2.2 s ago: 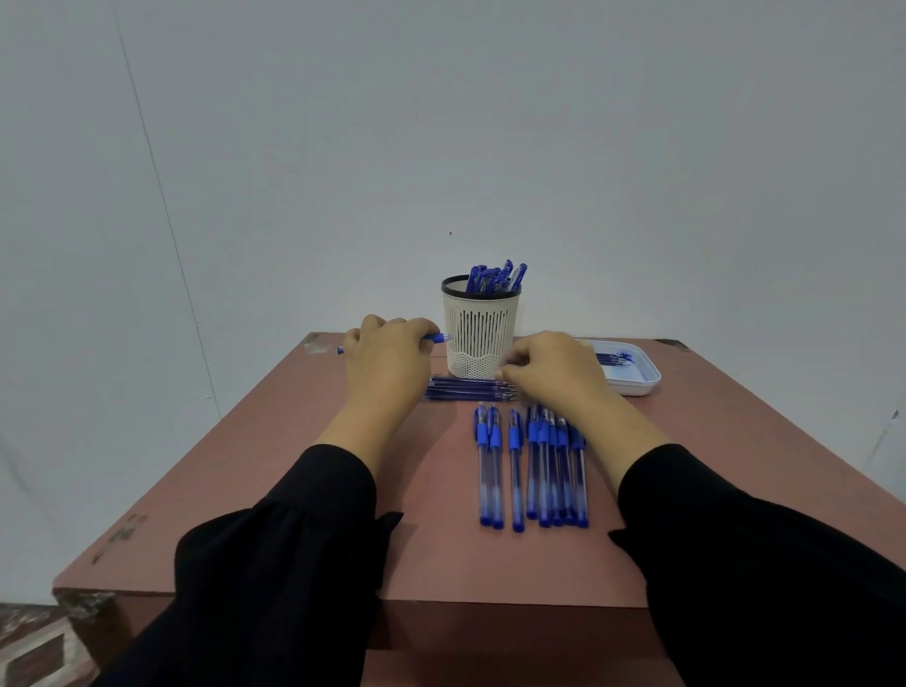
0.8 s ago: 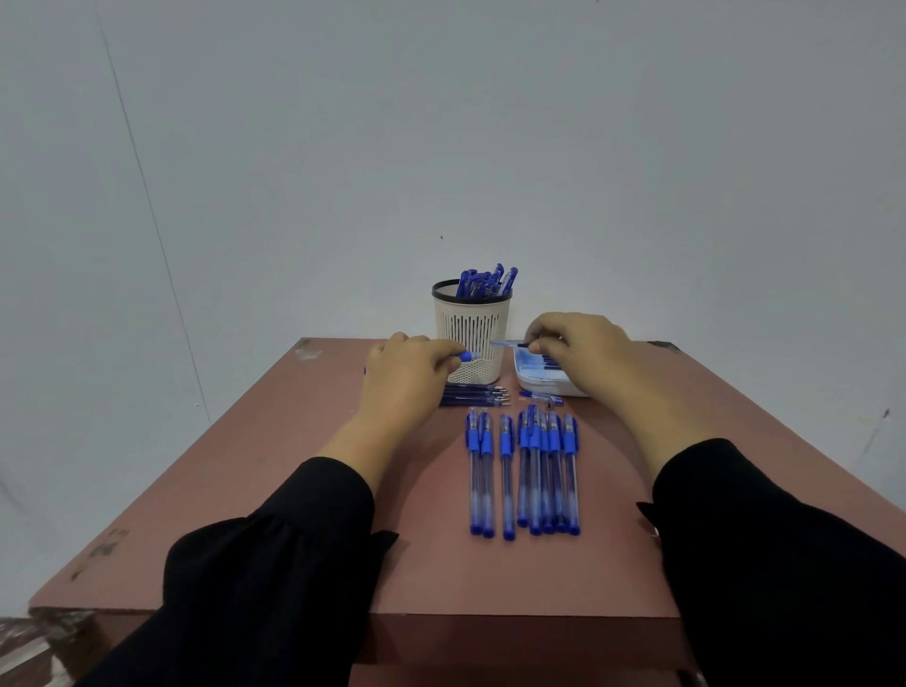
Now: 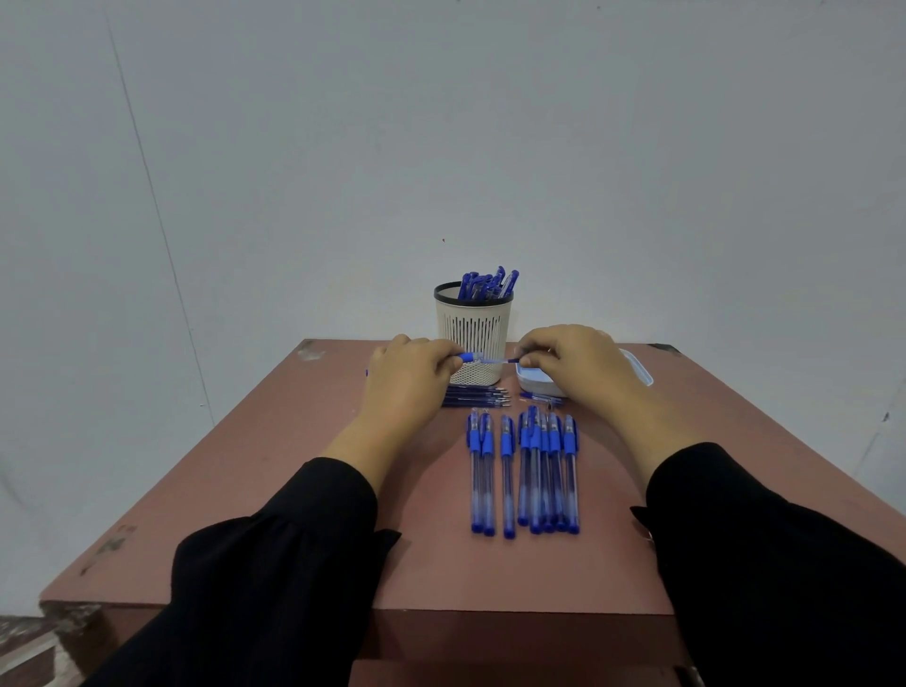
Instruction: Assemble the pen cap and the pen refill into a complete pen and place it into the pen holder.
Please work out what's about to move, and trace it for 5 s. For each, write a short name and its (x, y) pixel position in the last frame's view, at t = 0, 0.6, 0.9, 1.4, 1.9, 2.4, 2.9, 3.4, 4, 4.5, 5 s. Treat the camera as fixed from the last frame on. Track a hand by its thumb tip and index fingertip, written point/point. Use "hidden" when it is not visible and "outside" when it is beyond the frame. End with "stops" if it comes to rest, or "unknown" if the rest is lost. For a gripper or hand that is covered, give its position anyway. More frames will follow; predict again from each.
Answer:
blue ink refill: (524, 361) (524, 357) (522, 359) (521, 363) (522, 358) (523, 360) (522, 359) (500, 366) (493, 363) hidden hidden
small silver pen tip: hidden hidden hidden hidden hidden hidden hidden hidden hidden (545, 402) (512, 353)
left hand: (453, 347)/(461, 343) (456, 346)/(462, 343) (453, 347)/(461, 343) (452, 347)/(458, 341) (455, 349)/(462, 342) (454, 348)/(460, 343) (455, 348)/(464, 347) (473, 356)/(482, 348) (466, 352)/(475, 346) stops
right hand: (525, 351)/(514, 355) (530, 347)/(518, 350) (527, 349)/(515, 351) (520, 354)/(509, 355) (525, 348)/(513, 350) (526, 350)/(513, 353) (528, 348)/(514, 352) (504, 359)/(487, 355) (516, 365)/(510, 364) (547, 403)/(542, 398) (519, 352)/(512, 345)

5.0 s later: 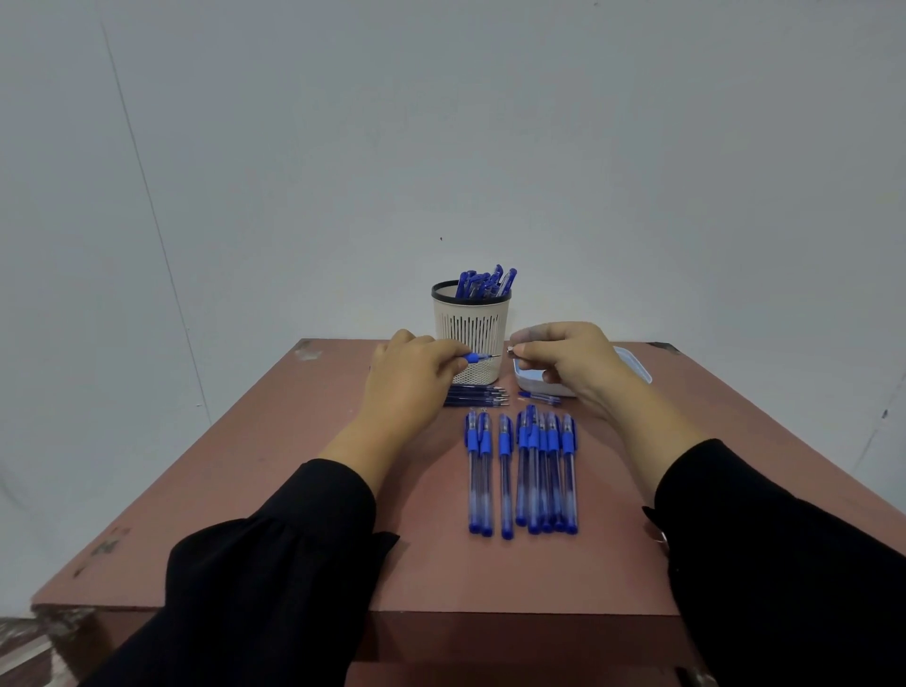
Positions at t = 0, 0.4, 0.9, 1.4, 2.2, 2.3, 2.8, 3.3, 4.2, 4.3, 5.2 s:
blue gel pen: (432, 361) (442, 362) (444, 361) (446, 362) (434, 363) (434, 364) (433, 366) (440, 362) (504, 267) (535, 215) hidden
clear pen cap with blue clip: (538, 397) (538, 397) (538, 397) (538, 397) (537, 396) (536, 396) (504, 364) (494, 359) (554, 245) (589, 196) hidden
small silver pen tip: (510, 351) (501, 358) (503, 357) (503, 360) (493, 359) (492, 360) hidden hidden hidden hidden hidden
left hand: (460, 347)/(467, 341) (472, 349)/(481, 341) (474, 350)/(482, 341) (477, 353)/(485, 343) (464, 349)/(470, 339) (464, 350)/(469, 340) (461, 354)/(468, 344) (467, 343)/(471, 339) (434, 311)/(424, 306) (430, 306)/(412, 290) (450, 325)/(424, 317)
right hand: (517, 351)/(510, 343) (500, 341)/(499, 372) (501, 334)/(501, 372) (495, 331)/(496, 375) (544, 400)/(548, 395) (544, 400)/(549, 396) (515, 371)/(515, 369) (502, 353)/(501, 367) (562, 246)/(573, 229) (597, 200)/(611, 185) (515, 297)/(506, 302)

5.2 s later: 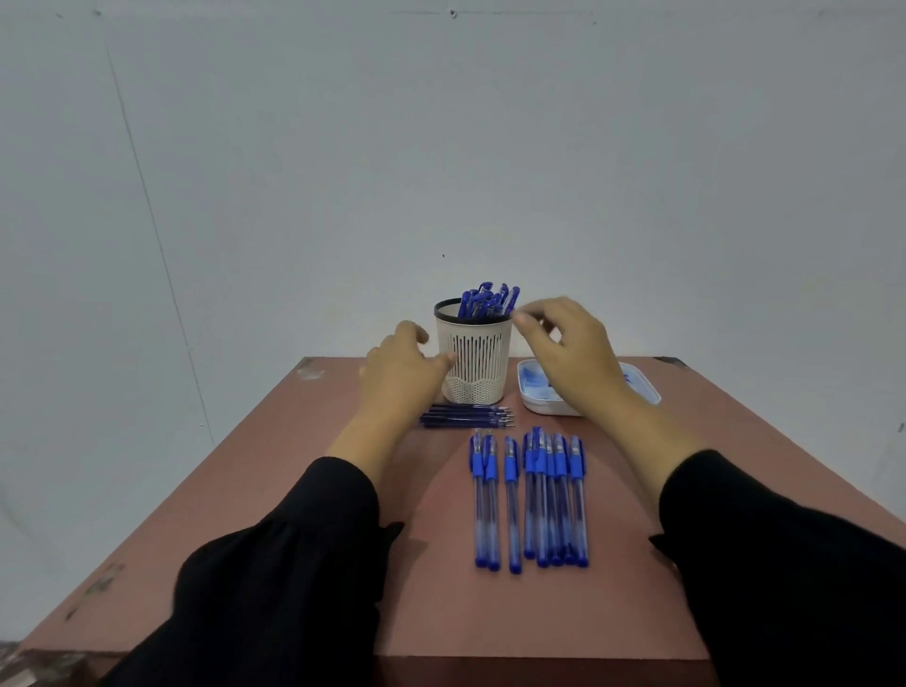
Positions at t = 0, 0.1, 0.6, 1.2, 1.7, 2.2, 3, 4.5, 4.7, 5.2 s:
blue gel pen: (478, 499) (478, 499) (457, 502) (443, 424) (454, 404) (416, 406) (447, 397) (454, 394) (447, 390) (436, 389)
clear pen cap with blue clip: hidden hidden hidden (503, 405) (522, 395) (548, 418) stops
small silver pen tip: hidden hidden hidden hidden hidden hidden (507, 394) (517, 388) (528, 382) (559, 420)
left hand: (453, 345)/(427, 337) (472, 385)/(453, 390) (476, 455)/(460, 463) (482, 405)/(491, 415) (515, 386)/(513, 388) (470, 370)/(465, 382) (482, 397)/(491, 387) (496, 385)/(497, 389) (488, 380)/(490, 381) (475, 370)/(475, 372)
right hand: (519, 317)/(510, 322) (522, 348)/(515, 360) (512, 399)/(513, 421) (508, 393)/(492, 380) (525, 391)/(511, 385) (567, 406)/(554, 403) (542, 379)/(535, 383) (516, 395)/(515, 384) (530, 384)/(529, 370) (565, 417)/(554, 421)

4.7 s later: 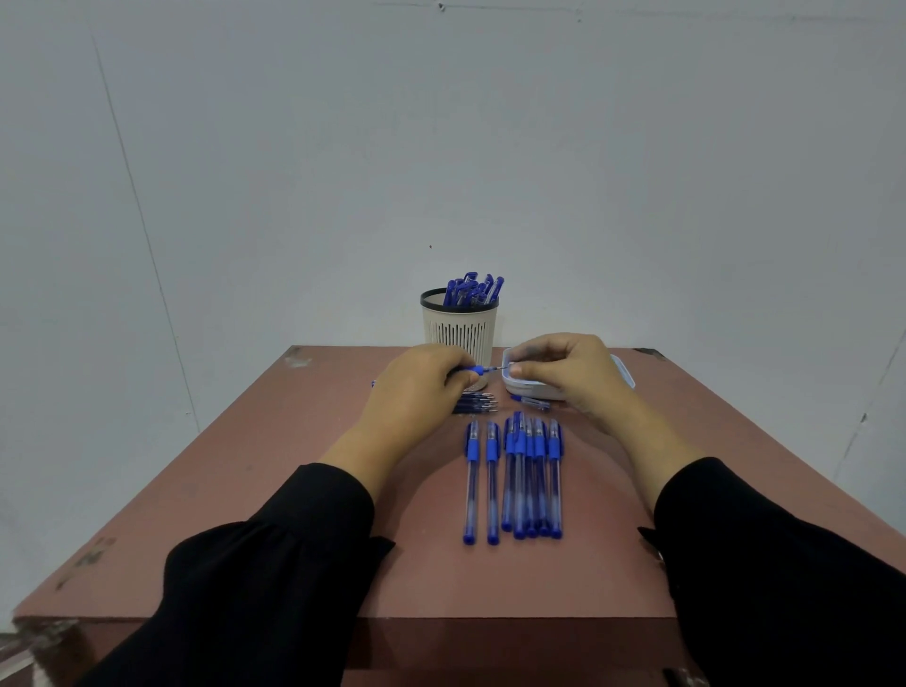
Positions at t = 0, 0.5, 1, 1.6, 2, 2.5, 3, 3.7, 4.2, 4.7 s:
blue gel pen: (432, 375) (421, 374) (428, 377) (373, 352) (362, 345) (364, 349) (381, 357) (401, 362) (396, 361) (404, 362)
blue ink refill: (493, 368) (481, 362) (493, 372) (501, 367) (435, 404) (435, 409) (451, 411) stops
blue ink refill: hidden hidden hidden hidden hidden hidden hidden (553, 371) (523, 344) (505, 360)
small silver pen tip: (510, 368) (540, 406) stops
left hand: (472, 365)/(473, 366) (459, 356)/(459, 358) (455, 369)/(469, 365) (401, 344)/(412, 340) (384, 333)/(395, 331) (389, 336)/(400, 334) (410, 343)/(421, 341) (429, 353)/(443, 349) (431, 346)/(439, 342) (438, 347)/(446, 342)
right hand: (511, 370)/(510, 356) (545, 402)/(535, 406) (508, 364)/(499, 350) (547, 355)/(536, 359) (474, 376)/(469, 381) (460, 386)/(464, 383) (490, 363)/(494, 366) (557, 378)/(557, 381) (549, 345)/(515, 338) (529, 356)/(497, 351)

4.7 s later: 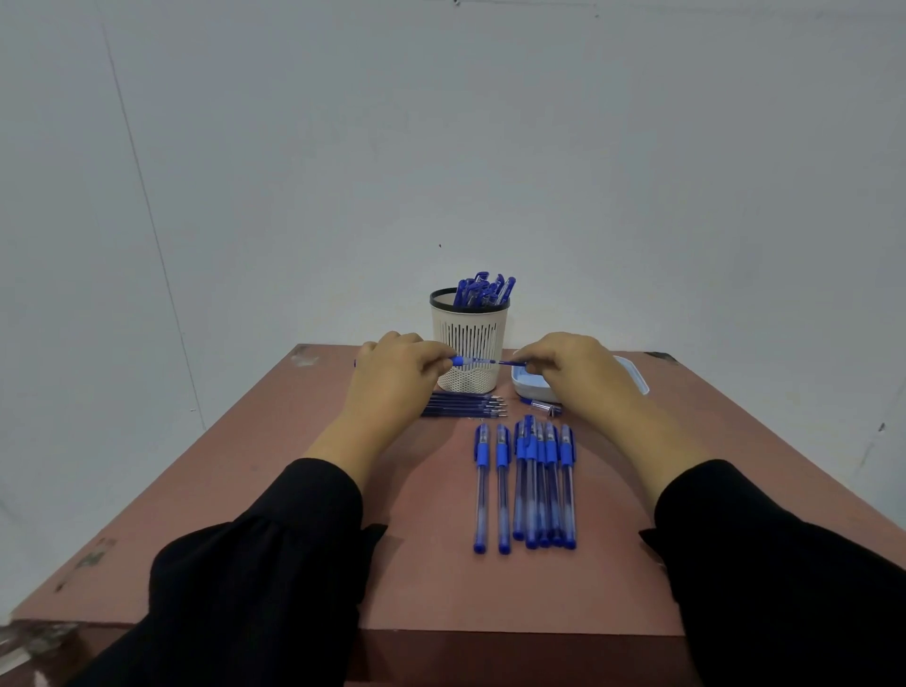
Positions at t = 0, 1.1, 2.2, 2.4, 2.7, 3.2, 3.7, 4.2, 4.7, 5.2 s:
blue gel pen: (412, 363) (410, 363) (419, 365) (420, 366) (435, 371) (432, 371) (439, 370) stops
blue ink refill: (515, 363) (514, 367) (511, 364) (504, 368) (499, 374) (493, 371) hidden hidden hidden hidden
small silver pen tip: (553, 411) (553, 411) (553, 411) (553, 411) (553, 411) (547, 404) (500, 369) stops
left hand: (447, 348)/(455, 344) (446, 348)/(453, 345) (452, 351)/(461, 346) (453, 354)/(461, 350) (470, 362)/(478, 359) (462, 358)/(471, 353) (473, 357)/(479, 354) (478, 355)/(484, 350) stops
right hand: (541, 359)/(507, 354) (539, 363)/(508, 360) (532, 382)/(519, 332) (526, 368)/(524, 369) (511, 362)/(506, 378) (541, 395)/(537, 395) (502, 361)/(498, 372) (499, 358)/(498, 370) (509, 339)/(502, 379) (506, 349)/(502, 380)

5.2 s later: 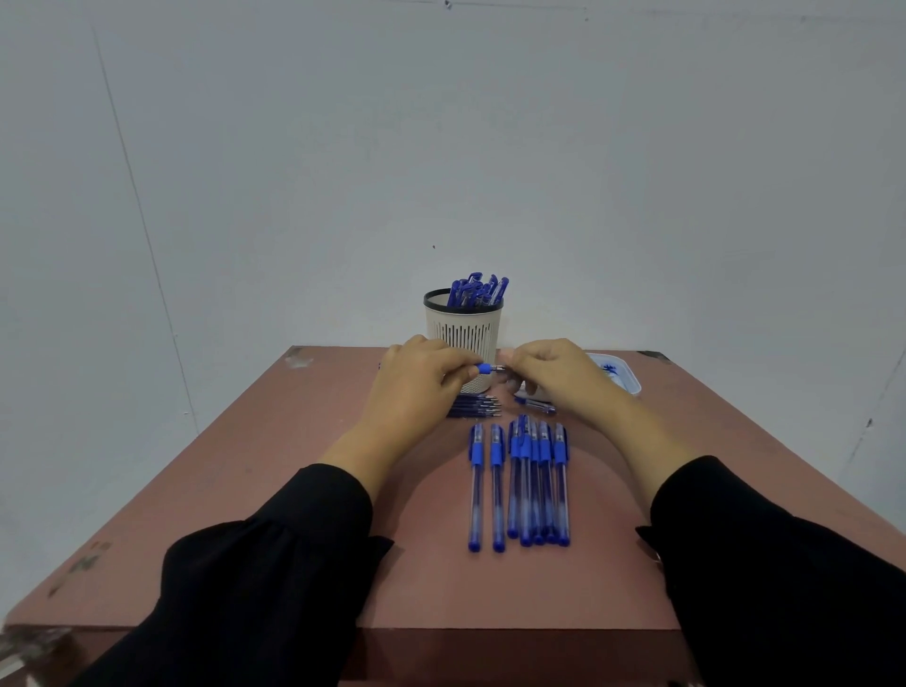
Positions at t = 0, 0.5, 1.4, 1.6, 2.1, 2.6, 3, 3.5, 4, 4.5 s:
blue gel pen: (440, 368) (431, 369) (437, 372) (441, 370) (439, 360) (510, 215) (449, 293) (435, 302) stops
blue gel pen: (476, 487) (476, 487) (476, 487) (476, 487) (476, 487) (476, 487) (476, 487) (476, 487) (449, 480) (455, 403)
clear pen cap with blue clip: (534, 404) (535, 402) (494, 372) (496, 370) (493, 357) (546, 197) (489, 243) (431, 290) stops
left hand: (473, 359)/(480, 352) (461, 356)/(468, 350) (466, 362)/(473, 355) (471, 358)/(468, 357) (466, 343)/(465, 354) (460, 324)/(400, 286) (475, 337)/(436, 305) (470, 376)/(455, 383) (478, 444)/(464, 451) (478, 386)/(485, 402)
right hand: (500, 349)/(496, 379) (537, 393)/(541, 398) (506, 375)/(499, 365) (503, 363)/(495, 367) (498, 346)/(489, 346) (559, 194)/(569, 186) (436, 251)/(455, 284) (514, 358)/(514, 382) (506, 397)/(524, 431) (508, 354)/(502, 394)

